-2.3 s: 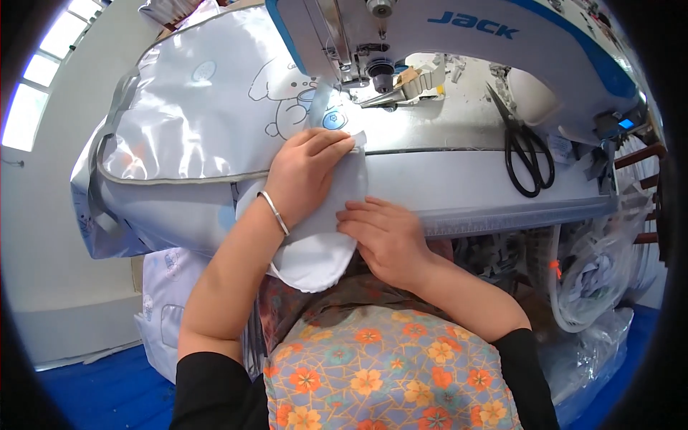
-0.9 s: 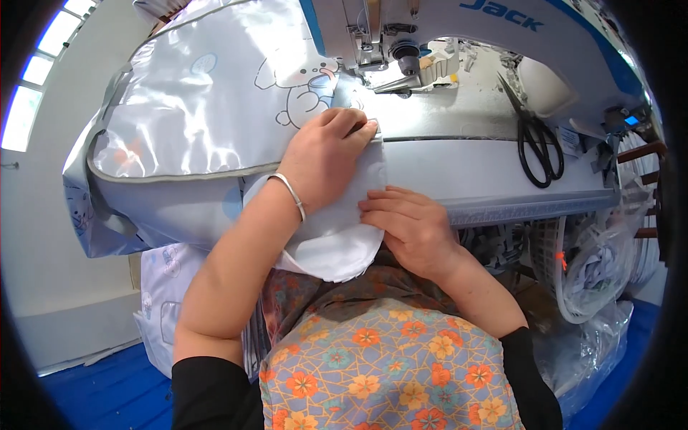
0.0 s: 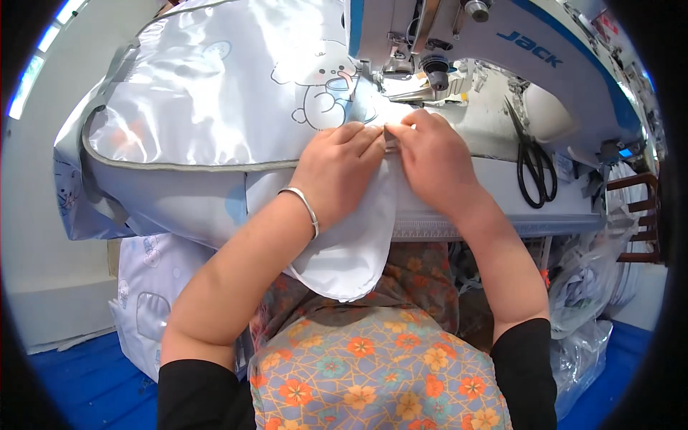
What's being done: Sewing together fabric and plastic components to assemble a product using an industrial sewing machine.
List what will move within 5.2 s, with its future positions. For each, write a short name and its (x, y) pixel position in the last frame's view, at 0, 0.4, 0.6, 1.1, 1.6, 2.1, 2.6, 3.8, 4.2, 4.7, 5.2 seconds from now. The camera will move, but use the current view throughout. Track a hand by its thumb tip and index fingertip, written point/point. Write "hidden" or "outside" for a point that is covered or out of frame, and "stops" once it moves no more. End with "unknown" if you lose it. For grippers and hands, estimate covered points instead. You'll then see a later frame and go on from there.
pale lavender fabric cover with cartoon dog prints: (220, 134) (220, 123) (220, 114) (224, 112) (230, 107) (227, 99) (220, 106) (203, 100) (160, 100) (186, 136) (194, 132)
left hand: (368, 161)/(382, 139) (368, 143)/(378, 128) (365, 134)/(376, 122) (359, 128)/(374, 117) (354, 126)/(360, 122) (301, 232)/(288, 203) (269, 193)/(291, 162) (365, 169)/(377, 151) (248, 192)/(253, 171) (186, 182)/(193, 173) (414, 227)/(420, 197)
right hand: (405, 141)/(393, 129) (401, 129)/(390, 115) (398, 125)/(390, 112) (396, 125)/(388, 113) (391, 127)/(388, 118) (404, 186)/(389, 166) (397, 166)/(380, 149) (391, 149)/(380, 128) (329, 143)/(330, 112) (395, 249)/(384, 223) (369, 237)/(377, 225)

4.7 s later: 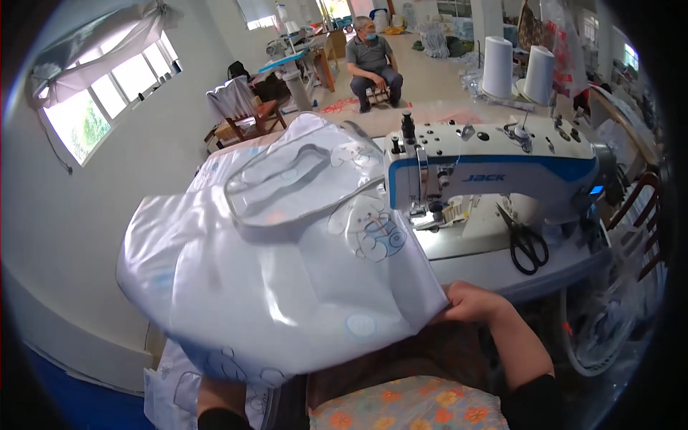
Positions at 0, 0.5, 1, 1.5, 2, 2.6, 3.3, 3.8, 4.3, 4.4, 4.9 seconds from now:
pale lavender fabric cover with cartoon dog prints: (279, 253) (296, 251) (293, 257) (294, 250) (301, 237) (312, 223) (299, 233) (305, 228) (283, 223) (282, 221) (276, 229)
left hand: (269, 286)/(274, 281) (431, 300)/(434, 283) (402, 275)/(405, 257) (408, 257)/(404, 247) (412, 269)/(405, 247) (379, 233)/(389, 226) (281, 276)/(279, 262) (359, 278)/(365, 254) (375, 195)/(357, 195) (377, 193)/(360, 192) (376, 180)/(363, 176)
right hand: (426, 324)/(418, 310) (408, 320)/(414, 313) (433, 303)/(422, 297) (439, 277)/(428, 272) (438, 261)/(427, 255) (418, 255)/(411, 249) (403, 313)/(404, 306) (399, 308)/(401, 301) (391, 320)/(393, 313) (393, 321)/(394, 315) (396, 322)/(394, 320)

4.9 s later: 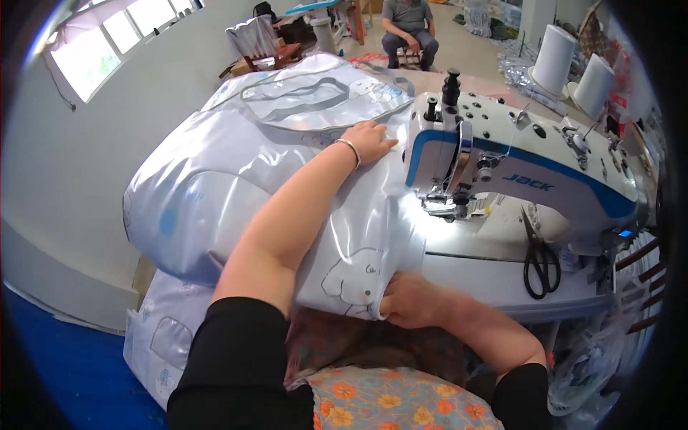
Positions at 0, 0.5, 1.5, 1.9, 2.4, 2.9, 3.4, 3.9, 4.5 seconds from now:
pale lavender fabric cover with cartoon dog prints: (269, 183) (273, 185) (295, 249) (303, 234) (309, 217) (295, 225) (293, 217) (303, 215) (294, 216)
left hand: (393, 144)/(380, 137) (181, 98)/(185, 115) (280, 198)/(282, 189) (277, 136)/(284, 127) (303, 62)/(311, 52) (389, 241)/(390, 232) (412, 253)/(417, 236) (404, 259)/(416, 240) (393, 255)/(408, 237)
right hand: (383, 314)/(382, 311) (383, 298)/(371, 290) (405, 327)/(395, 321) (415, 319)/(403, 314) (416, 308)/(406, 301) (405, 329)/(395, 321) (412, 323)/(404, 312) (452, 331)/(445, 321) (564, 340)/(563, 334)

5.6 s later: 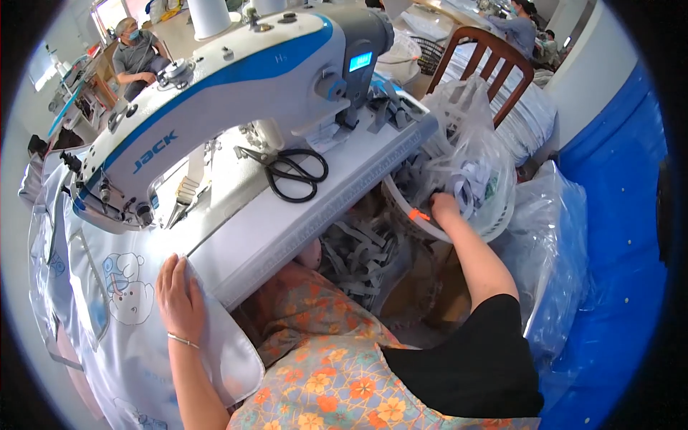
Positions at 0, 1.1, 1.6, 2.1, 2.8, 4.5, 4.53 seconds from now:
pale lavender fabric cover with cartoon dog prints: (118, 301) (134, 314) (134, 314) (134, 314) (134, 314) (124, 293) (125, 293)
gray strap with black plastic buckle: hidden (234, 297) (213, 294) (220, 303) (169, 247) (149, 242) (150, 242)
left hand: (187, 282)/(181, 261) (232, 305)/(226, 287) (214, 301)/(209, 288) (218, 304)/(214, 292) (165, 257)/(161, 247) (187, 253)/(172, 235) (186, 253)/(171, 235)
right hand: (436, 203)/(432, 201) (252, 296)/(227, 276) (249, 309)/(229, 297) (241, 290)/(235, 283) (183, 232)/(192, 229) (313, 151)/(315, 146) (326, 141)/(328, 137)

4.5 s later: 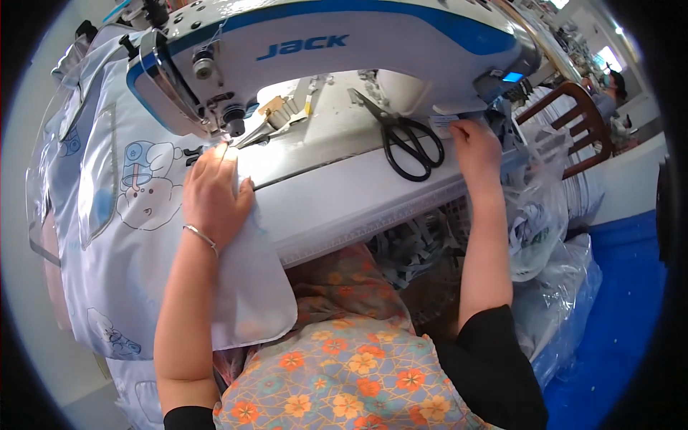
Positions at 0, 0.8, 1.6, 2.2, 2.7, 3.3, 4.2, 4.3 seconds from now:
pale lavender fabric cover with cartoon dog prints: (145, 204) (138, 212) (140, 227) (140, 227) (142, 226) (143, 226) (140, 216) (137, 223)
small white printed label: (443, 126) (303, 154) (209, 172) (207, 175) (204, 172) (204, 171) (212, 171) (212, 170)
left hand: (243, 180)/(232, 154) (237, 169)/(233, 166) (225, 163)/(222, 169) (231, 172)/(226, 175) (233, 179)/(230, 174) (231, 175)/(232, 171) (211, 188)/(206, 170) (233, 184)/(235, 170)
right hand: (443, 128)/(445, 125) (341, 155)/(338, 152) (261, 160)/(262, 156) (261, 151)/(264, 145) (250, 170)/(249, 166) (251, 169)/(249, 167) (462, 138)/(461, 127) (452, 135)/(451, 121)

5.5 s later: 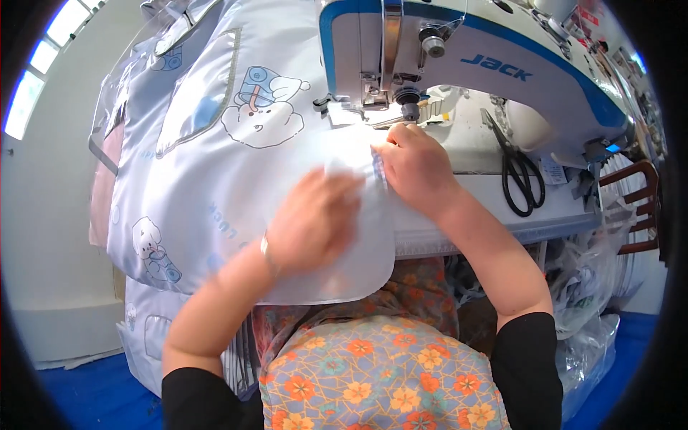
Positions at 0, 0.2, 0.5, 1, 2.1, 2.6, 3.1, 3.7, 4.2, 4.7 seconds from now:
pale lavender fabric cover with cartoon dog prints: (242, 156) (242, 159) (238, 144) (222, 129) (225, 153) (192, 142) (227, 129) (235, 132) (220, 142) (202, 212)
left hand: (350, 236)/(357, 203) (278, 290)/(289, 264) (225, 264)/(244, 247) (217, 217)/(228, 194) (357, 236)/(362, 214) (153, 201)/(148, 181) (168, 117)/(157, 109) (174, 103)/(165, 106) (112, 132)/(106, 130) (51, 297)/(52, 286)
right hand: (384, 156)/(378, 150) (385, 158)/(376, 149) (385, 165)/(372, 153) (380, 166)/(365, 154) (384, 172)/(367, 147) (260, 263)/(235, 248) (271, 333)/(263, 324) (307, 338)/(313, 333) (302, 325)/(290, 319) (340, 362)/(323, 355)

